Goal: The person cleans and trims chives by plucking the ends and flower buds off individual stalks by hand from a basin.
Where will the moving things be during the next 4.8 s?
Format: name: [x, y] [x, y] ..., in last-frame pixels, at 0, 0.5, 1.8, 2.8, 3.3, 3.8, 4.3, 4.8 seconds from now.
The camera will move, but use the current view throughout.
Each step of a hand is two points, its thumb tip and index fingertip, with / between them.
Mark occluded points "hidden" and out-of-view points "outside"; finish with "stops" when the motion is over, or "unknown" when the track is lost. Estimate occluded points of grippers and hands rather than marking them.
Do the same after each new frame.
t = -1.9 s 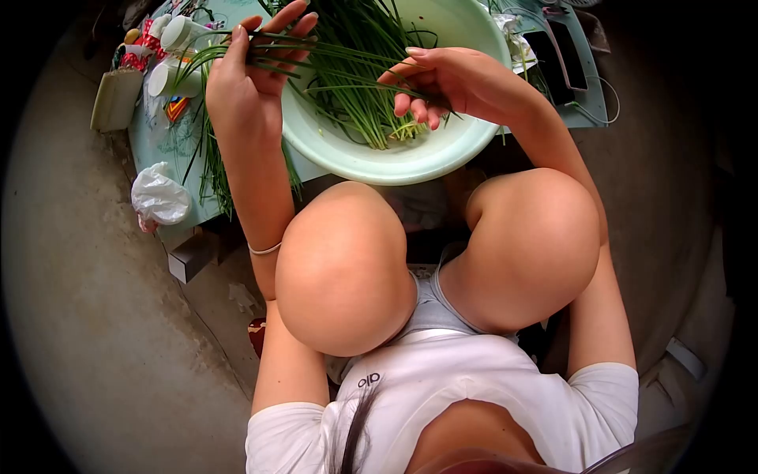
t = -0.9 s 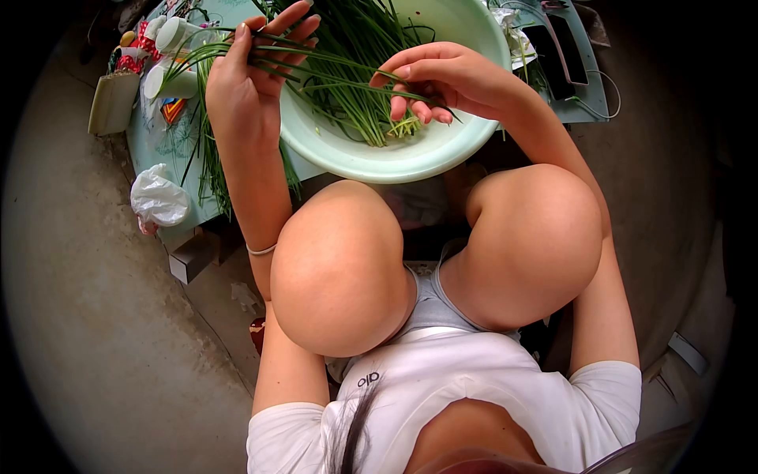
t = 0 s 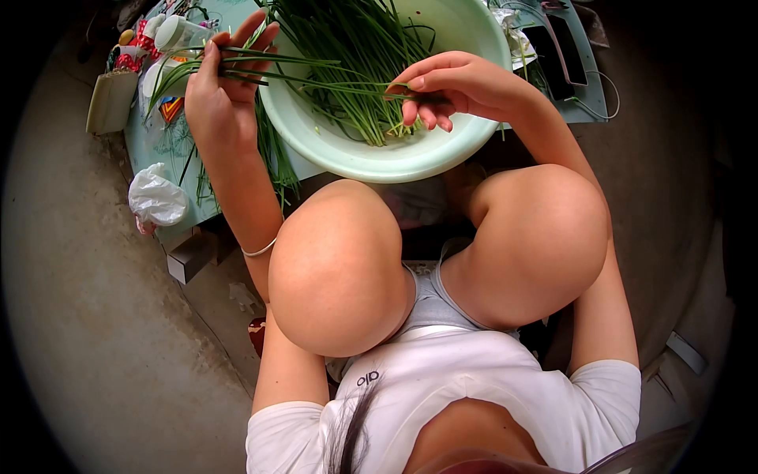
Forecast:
leafy chive stalk: [282, 65] [280, 69] [121, 110] hidden hidden hidden hidden hidden
long thin chive stalk: hidden hidden hidden [449, 7] [392, 35] [372, 20] [371, 23] [399, 49]
left hand: [209, 47]/[232, 34] [204, 52]/[226, 39] [151, 106]/[165, 105] [296, 89]/[297, 70] [348, 58]/[354, 41] [342, 54]/[337, 43] [311, 56]/[304, 52] [387, 66]/[391, 42]
right hand: [416, 79]/[390, 95] [425, 83]/[397, 94] [549, 13]/[529, 7] [433, 69]/[422, 64] [438, 39]/[399, 21] [415, 33]/[392, 12] [452, 43]/[418, 16] [422, 49]/[405, 32]

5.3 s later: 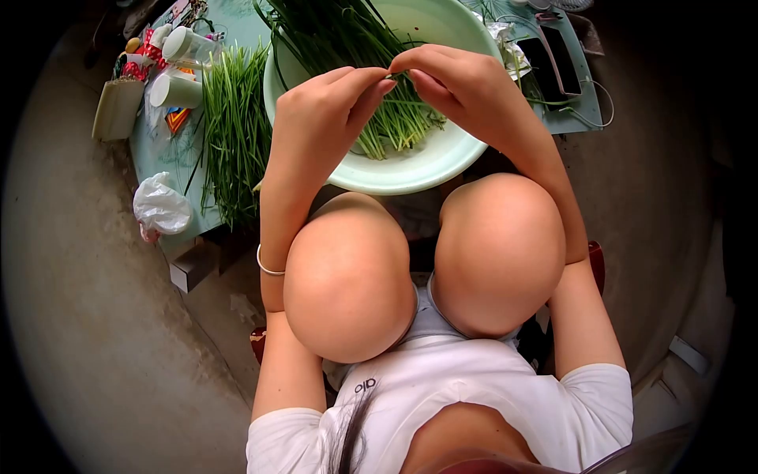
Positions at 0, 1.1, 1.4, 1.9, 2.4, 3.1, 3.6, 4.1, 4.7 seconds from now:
long thin chive stalk: [392, 75] [376, 78] [392, 92] [389, 85] [390, 85] [377, 74] hidden hidden hidden
chive stem with flower bud: hidden hidden hidden hidden [482, 106] [498, 96] hidden hidden [470, 46]
left hand: [386, 87]/[383, 71] [366, 90]/[360, 83] [389, 101]/[387, 87] [379, 100]/[374, 87] [378, 96]/[375, 89] [367, 83]/[366, 74] unknown
right hand: [417, 79]/[400, 62] [435, 88]/[419, 74] [424, 85]/[407, 74] [440, 86]/[423, 75] [450, 70]/[426, 58] [533, 27]/[519, 8] unknown

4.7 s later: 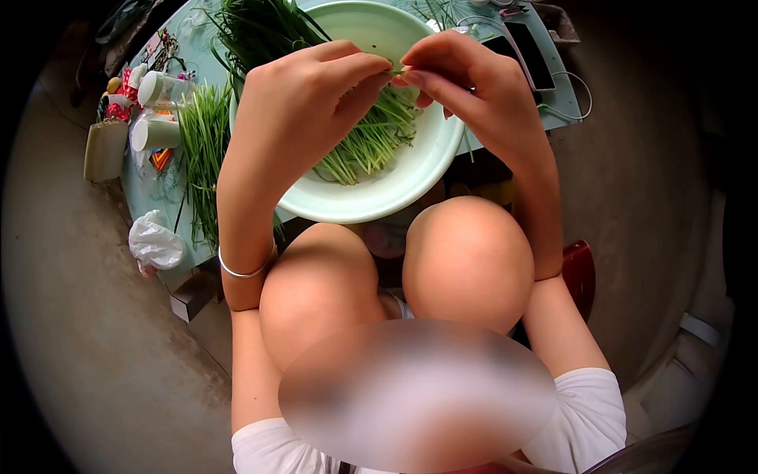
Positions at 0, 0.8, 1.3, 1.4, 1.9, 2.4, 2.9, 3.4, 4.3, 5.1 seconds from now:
chive stem with flower bud: [400, 72] [388, 62] [399, 59] [404, 66] [433, 72] [582, 113] [523, 64] [209, 167] [237, 80] [241, 83]
left hand: [373, 83]/[383, 69] [367, 76]/[360, 71] [367, 71]/[368, 61] [369, 71]/[373, 60] [374, 75]/[370, 69] [447, 41]/[438, 36] [481, 63]/[473, 80] [189, 129]/[215, 122] [292, 79]/[303, 67] [285, 80]/[292, 72]
right hand: [417, 78]/[411, 64] [406, 73]/[391, 61] [410, 60]/[394, 48] [411, 58]/[394, 47] [450, 36]/[428, 22] [631, 84]/[624, 62] [557, 40]/[536, 30] [386, 82]/[380, 93] [300, 96]/[302, 108] [320, 86]/[312, 84]

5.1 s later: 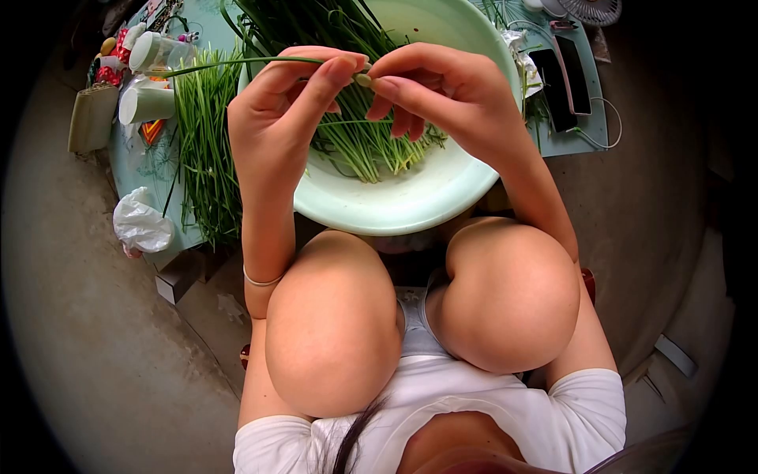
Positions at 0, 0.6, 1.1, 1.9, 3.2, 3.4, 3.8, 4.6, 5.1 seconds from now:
chive stem with flower bud: [270, 59] [283, 67] [311, 57] [320, 59] [328, 79] [285, 92] [272, 128] [309, 161] [288, 115]
left hand: [338, 66]/[347, 57] [358, 81]/[358, 66] [341, 67]/[366, 63] [345, 76]/[359, 70] [370, 81]/[375, 64] [376, 85]/[378, 66] [385, 92]/[388, 71] [393, 94]/[396, 77] [389, 94]/[385, 77]
right hand: [386, 85]/[370, 78] [392, 84]/[382, 83] [399, 88]/[382, 84] [394, 86]/[391, 71] [534, 28]/[543, 26] [434, 89]/[447, 73] [426, 82]/[437, 71] [431, 87]/[441, 79] [438, 87]/[451, 80]

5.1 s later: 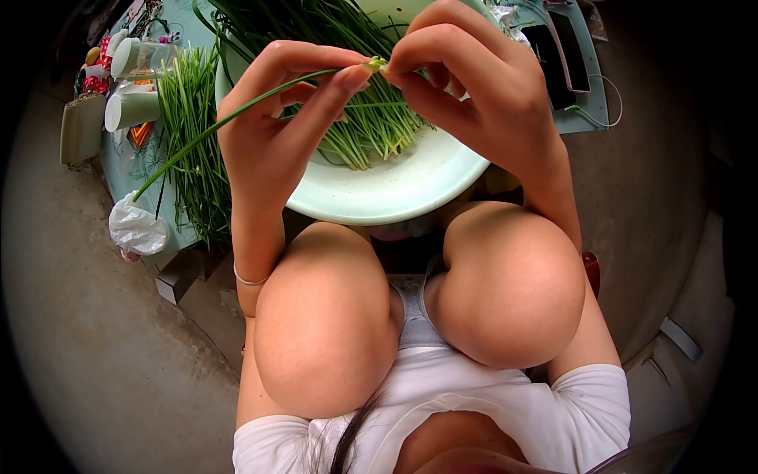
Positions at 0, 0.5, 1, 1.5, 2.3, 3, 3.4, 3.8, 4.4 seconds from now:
chive stem with flower bud: [243, 109] [243, 105] [247, 88] [267, 55] [273, 58] [283, 49] [280, 53] [285, 43] [283, 50]
left hand: [355, 74]/[349, 57] [357, 70]/[352, 53] [350, 69]/[342, 51] [325, 56]/[338, 56] unknown
right hand: [406, 60]/[417, 50] [410, 65]/[426, 55] [499, 22]/outside [437, 64]/[428, 27] [415, 68]/[414, 46] [419, 73]/[416, 59] [401, 66]/[401, 55] [406, 62]/[407, 49] [489, 19]/[464, 30]

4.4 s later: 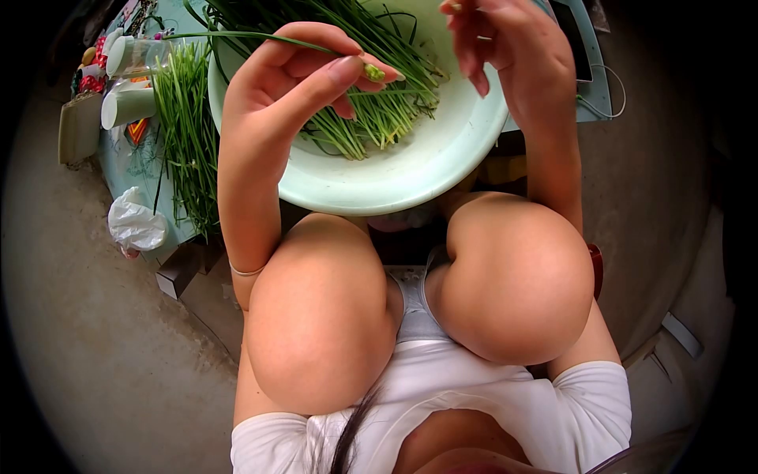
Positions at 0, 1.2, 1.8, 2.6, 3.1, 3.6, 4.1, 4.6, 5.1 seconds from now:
chive stem with flower bud: [267, 37] [195, 173] hidden hidden hidden hidden hidden hidden hidden
chive stalk with long leaves: hidden hidden hidden [342, 70] [428, 55] [300, 34] [210, 71] [219, 52] [361, 74]
left hand: [345, 63]/[355, 45] [188, 157]/[188, 162] [226, 136]/[213, 122] [291, 66]/[322, 46] [404, 59]/[423, 14] [220, 76]/[243, 0] [111, 101]/[130, 62] [221, 44]/[266, 30] [369, 89]/[369, 77]
right hand: outside/[456, 10] [544, 20]/outside [336, 110]/[336, 97] outside outside [447, 1]/outside [390, 76]/[364, 75] [509, 2]/outside [379, 55]/[367, 43]

